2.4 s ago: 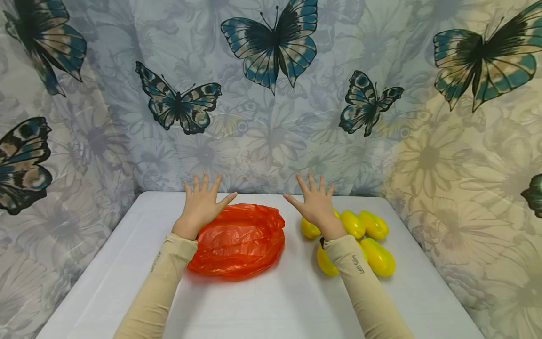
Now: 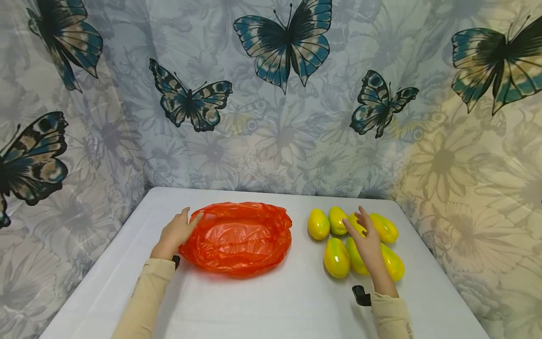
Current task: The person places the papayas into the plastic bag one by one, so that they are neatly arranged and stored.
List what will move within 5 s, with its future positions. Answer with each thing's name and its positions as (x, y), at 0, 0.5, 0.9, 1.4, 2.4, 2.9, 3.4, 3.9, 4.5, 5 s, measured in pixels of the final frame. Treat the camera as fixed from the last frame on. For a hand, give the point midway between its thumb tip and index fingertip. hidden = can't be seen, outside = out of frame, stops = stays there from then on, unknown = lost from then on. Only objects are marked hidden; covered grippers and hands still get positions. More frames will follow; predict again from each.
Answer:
yellow papaya: (392, 264) (392, 264) (392, 264) (392, 264) (385, 259) (385, 259) (384, 259) (389, 258) (392, 252) (383, 243)
right hand: (362, 213) (382, 222) (398, 233) (409, 244) (400, 251) (398, 251) (397, 252) (405, 251) (409, 245) (399, 236)

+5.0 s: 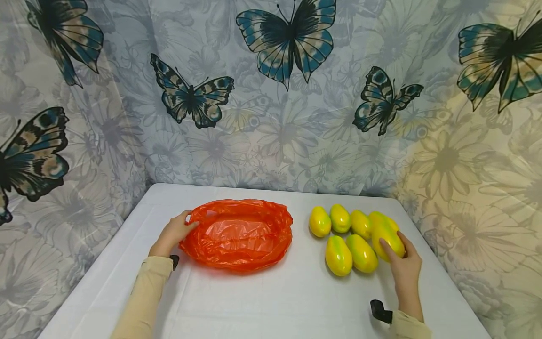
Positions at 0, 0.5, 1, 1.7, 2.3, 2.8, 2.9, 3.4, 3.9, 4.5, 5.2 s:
yellow papaya: (387, 243) (369, 230) (344, 221) (315, 217) (293, 213) (280, 213) (277, 213) (266, 213) (249, 217) (230, 224) (215, 230)
right hand: (401, 235) (384, 223) (356, 215) (325, 211) (302, 207) (288, 208) (286, 208) (273, 207) (257, 211) (236, 218) (221, 224)

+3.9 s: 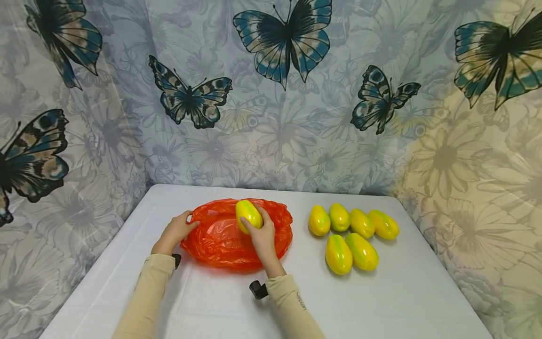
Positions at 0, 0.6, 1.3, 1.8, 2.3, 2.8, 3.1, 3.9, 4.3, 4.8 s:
yellow papaya: (248, 217) (229, 223) (215, 230) (213, 231) stops
right hand: (255, 211) (235, 218) (220, 224) (219, 225) (218, 226) (221, 227) (220, 229) (223, 226) (226, 224) (235, 220)

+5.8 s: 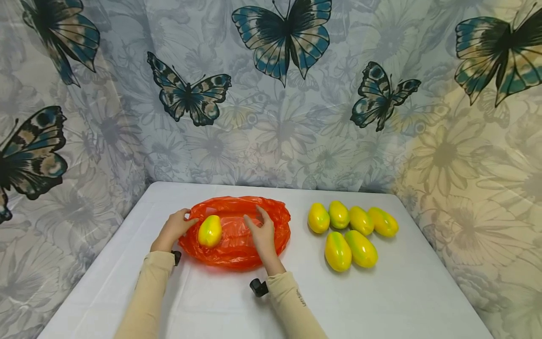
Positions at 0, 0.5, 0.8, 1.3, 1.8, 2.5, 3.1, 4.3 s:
right hand: (257, 211) (269, 208) (276, 208) (288, 206) (299, 208) (322, 214) (347, 221) (348, 236)

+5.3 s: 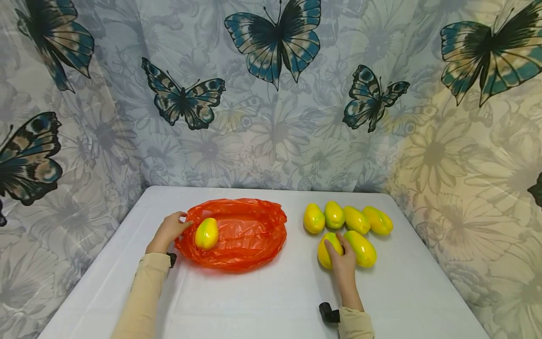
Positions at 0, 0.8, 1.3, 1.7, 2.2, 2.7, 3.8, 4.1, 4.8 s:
yellow papaya: (329, 251) (324, 243) (313, 232) (302, 223) (286, 216) (269, 214) (240, 221) (234, 225) (226, 231)
right hand: (341, 237) (335, 230) (324, 219) (312, 211) (295, 204) (277, 201) (245, 209) (239, 213) (231, 218)

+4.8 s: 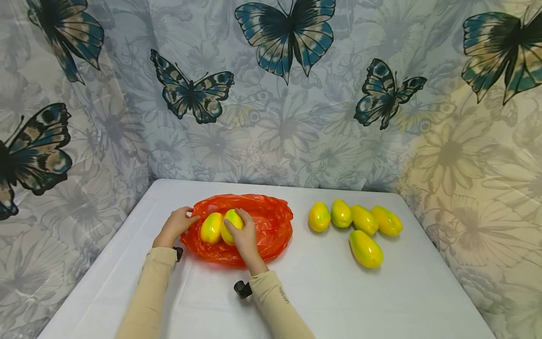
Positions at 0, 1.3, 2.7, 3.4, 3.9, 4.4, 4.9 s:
right hand: (237, 214) (237, 222) (238, 220) (242, 217) (247, 213) (258, 209) (271, 206)

